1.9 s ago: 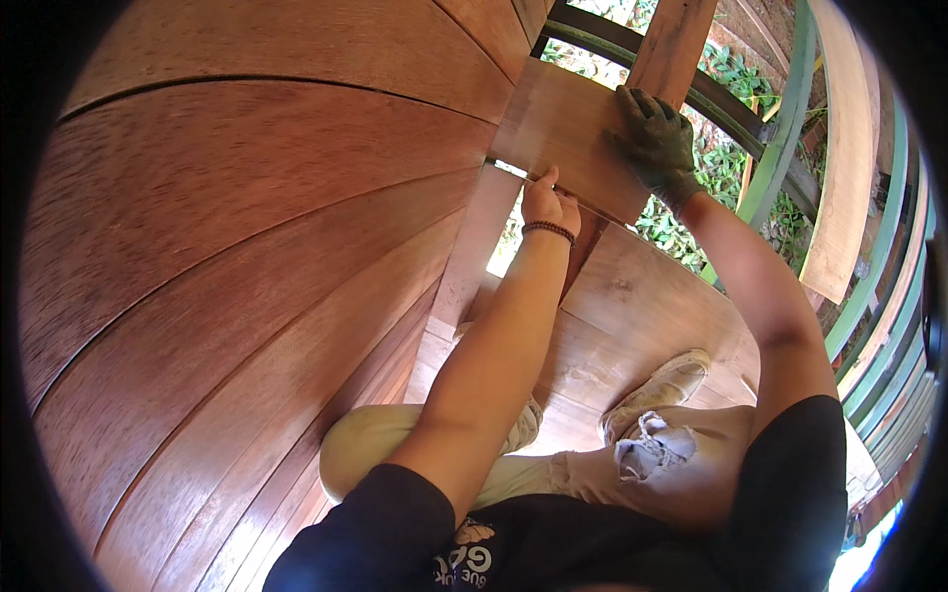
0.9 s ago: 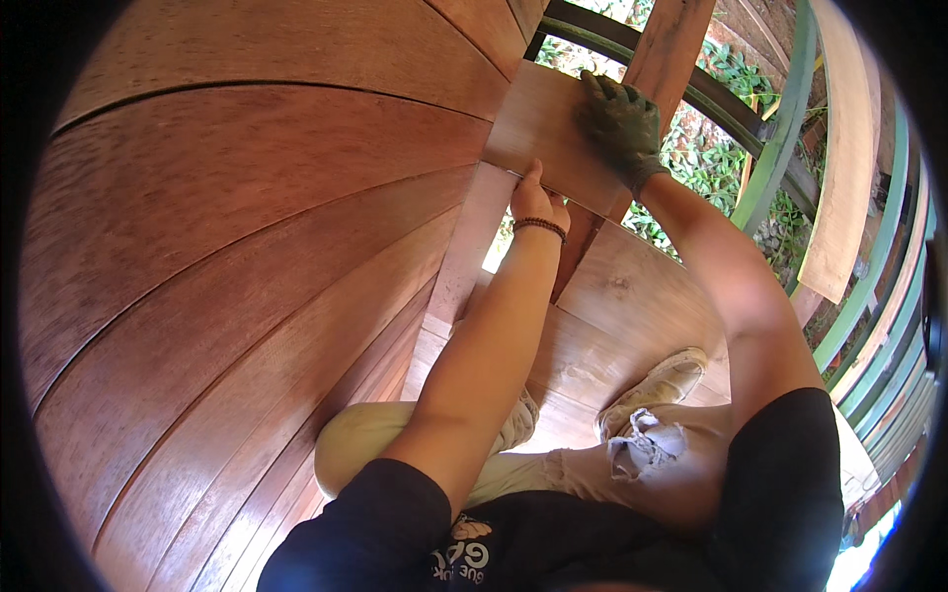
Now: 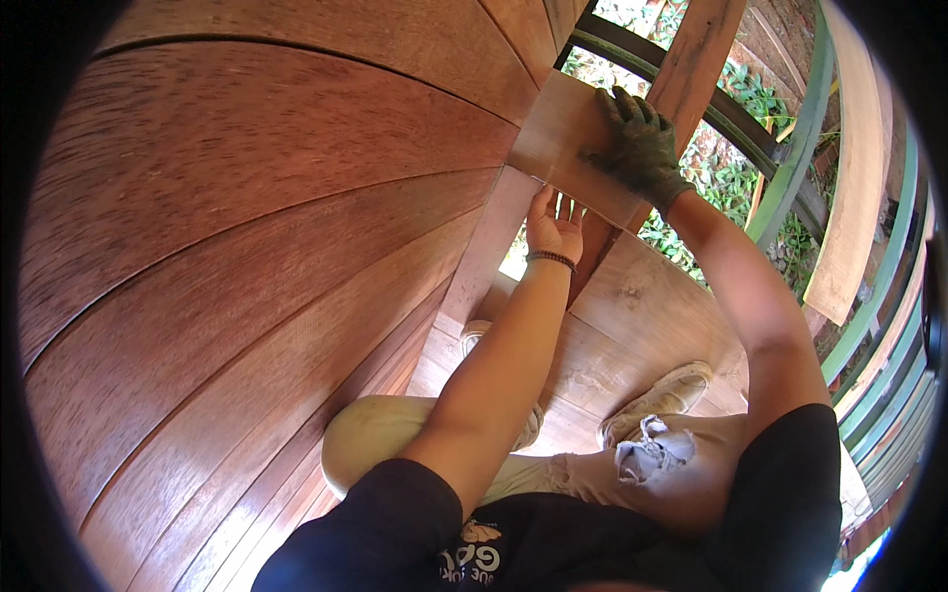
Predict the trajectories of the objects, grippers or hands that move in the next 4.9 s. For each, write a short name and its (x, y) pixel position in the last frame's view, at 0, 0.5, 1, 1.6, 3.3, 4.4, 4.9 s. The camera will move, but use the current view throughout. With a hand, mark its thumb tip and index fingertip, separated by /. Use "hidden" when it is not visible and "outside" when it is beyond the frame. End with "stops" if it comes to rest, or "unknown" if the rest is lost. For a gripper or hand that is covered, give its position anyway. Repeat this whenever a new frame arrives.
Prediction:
short wide wooden board: (585, 149) (584, 149) (588, 149) (608, 144) (609, 154) (593, 149) (607, 143)
left hand: (541, 182)/(545, 177) (490, 204)/(535, 199) (526, 184)/(545, 184) (573, 170)/(566, 164) (572, 171)/(567, 166) (572, 170)/(567, 172) (566, 195)/(564, 189)
right hand: (590, 144)/(603, 84) (591, 162)/(601, 81) (581, 126)/(599, 78) (611, 24)/(600, 15) (554, 108)/(568, 93) (564, 101)/(590, 56) (676, 126)/(680, 98)

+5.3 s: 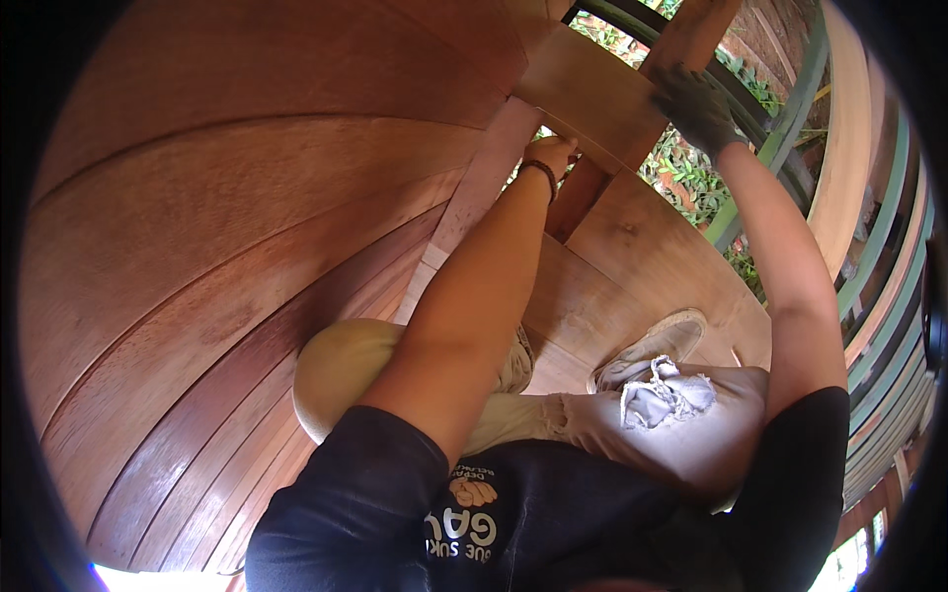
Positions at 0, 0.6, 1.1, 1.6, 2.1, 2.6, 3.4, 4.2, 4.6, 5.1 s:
short wide wooden board: (591, 93) (593, 93) (592, 96) (622, 109) (622, 109) (622, 109) (622, 109) (622, 109) (631, 103) (639, 98)
hatchet with wooden handle: hidden hidden hidden hidden (614, 502) (604, 497) (591, 490) (802, 338) (772, 113) (692, 18)
left hand: (575, 141)/(573, 141) (569, 141)/(568, 142) (566, 139)/(564, 138) (542, 134)/(526, 138) (626, 82)/(620, 85) (512, 36)/(505, 37) (535, 34)/(546, 32) (589, 152)/(583, 155) (602, 182)/(615, 142) (610, 181)/(624, 147)
right hand: (663, 100)/(656, 87) (661, 95)/(654, 83) (654, 94)/(648, 77) (675, 235)/(676, 213) (622, 432)/(627, 442) (624, 464)/(637, 471) (593, 477)/(603, 470) (780, 359)/(793, 328) (768, 146)/(767, 129) (718, 53)/(707, 46)

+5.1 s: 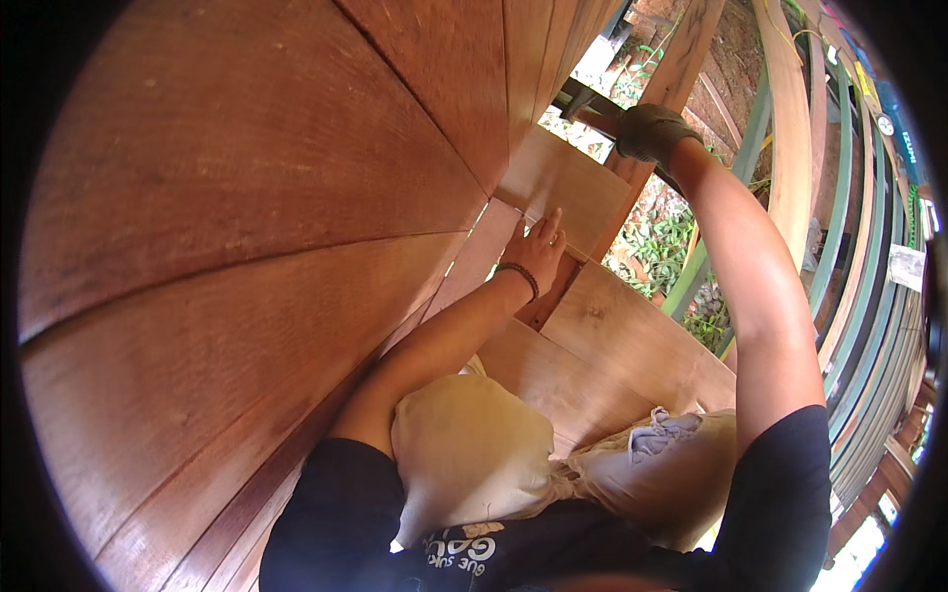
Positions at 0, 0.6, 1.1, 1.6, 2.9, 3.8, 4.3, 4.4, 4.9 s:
short wide wooden board: (566, 189) (568, 188) (570, 187) (571, 189) hidden (569, 191) (568, 191) (569, 191) (588, 200)
hatchet with wooden handle: (604, 118) (585, 112) (580, 121) (582, 119) (585, 112) (578, 120) (575, 128) (579, 130) (614, 147)
right hand: (632, 137)/(625, 131) (604, 127)/(613, 114) (597, 136)/(592, 111) (597, 131)/(604, 123) (589, 132)/(602, 127) (589, 140)/(595, 134) (589, 146)/(598, 141) (594, 147)/(602, 144) (623, 182)/(636, 176)

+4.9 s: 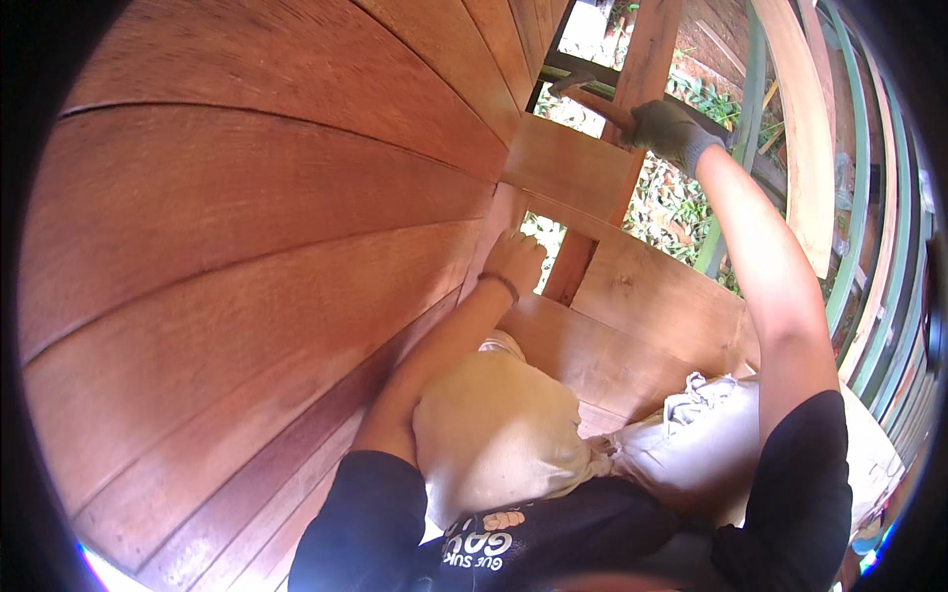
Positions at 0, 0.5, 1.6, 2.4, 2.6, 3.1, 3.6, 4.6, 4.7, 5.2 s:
hatchet with wooden handle: (604, 108) (609, 124) (589, 80) (576, 100) (585, 85) (580, 96) (583, 99) (675, 236) stops
left hand: (534, 258)/(535, 256) (504, 246)/(506, 244) (521, 241)/(533, 231) (524, 251)/(529, 241) (526, 254)/(531, 242) (565, 257)/(563, 250) (552, 252)/(557, 244) (564, 255)/(553, 243) (565, 254)/(555, 241) (551, 251)/(554, 234)
right hand: (626, 142)/(640, 135) (641, 156)/(644, 148) (614, 97)/(614, 96) (599, 107)/(601, 103) (606, 105)/(606, 100) (614, 105)/(610, 100) (615, 111)/(619, 109) (678, 286)/(684, 269) (677, 283)/(683, 264) (679, 281)/(686, 251)

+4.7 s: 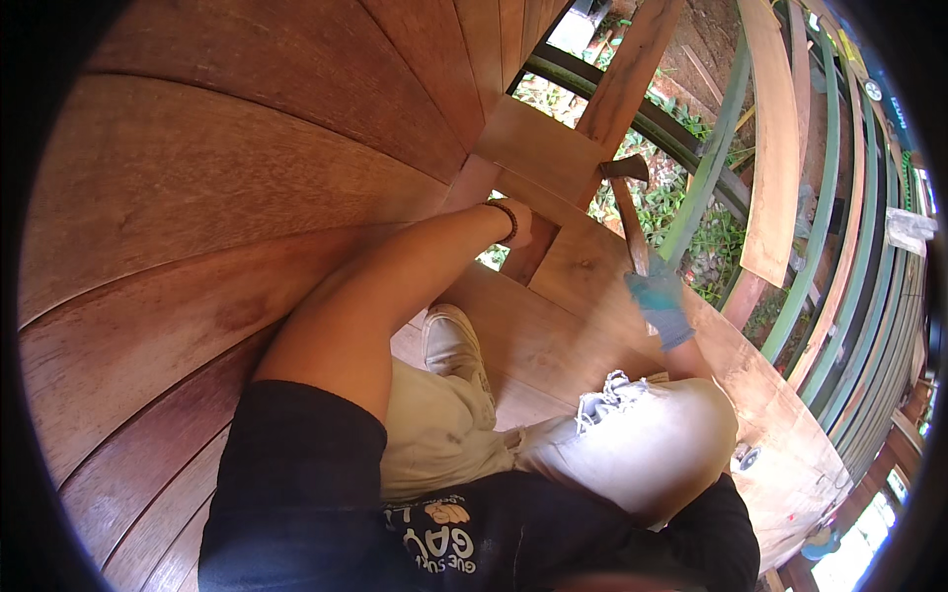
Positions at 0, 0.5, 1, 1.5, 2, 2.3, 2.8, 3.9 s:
left hand: (522, 237)/(513, 225) (508, 234)/(512, 219) (502, 223)/(504, 218) (513, 205)/(490, 199) (512, 214)/(492, 202) (513, 211)/(494, 200) (509, 193)/(500, 191) (538, 192)/(531, 204)
right hand: (628, 275)/(635, 259) (630, 273)/(639, 247) (633, 270)/(650, 243) (598, 271)/(603, 267) (599, 262)/(597, 253) (604, 265)/(606, 258) (597, 261)/(602, 256) (612, 248)/(615, 234)

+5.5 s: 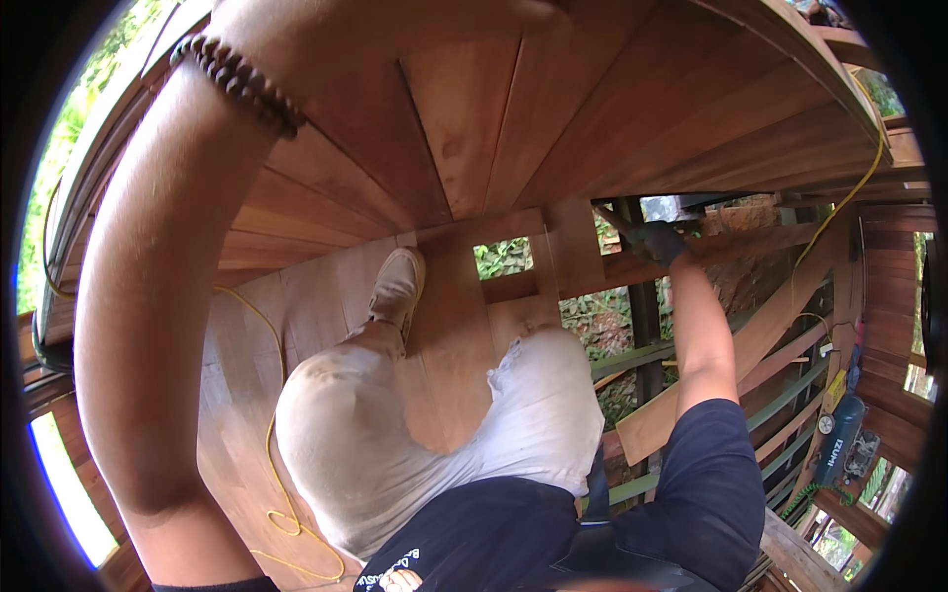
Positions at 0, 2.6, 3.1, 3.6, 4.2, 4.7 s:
hatchet with wooden handle: (619, 225) (616, 224) (613, 223) (623, 239) (634, 249) (621, 234)
right hand: (630, 235)/(634, 242) (623, 229)/(630, 243) (621, 237)/(614, 216) (630, 266)/(622, 239) (638, 262)/(647, 255) (636, 248)/(634, 209)

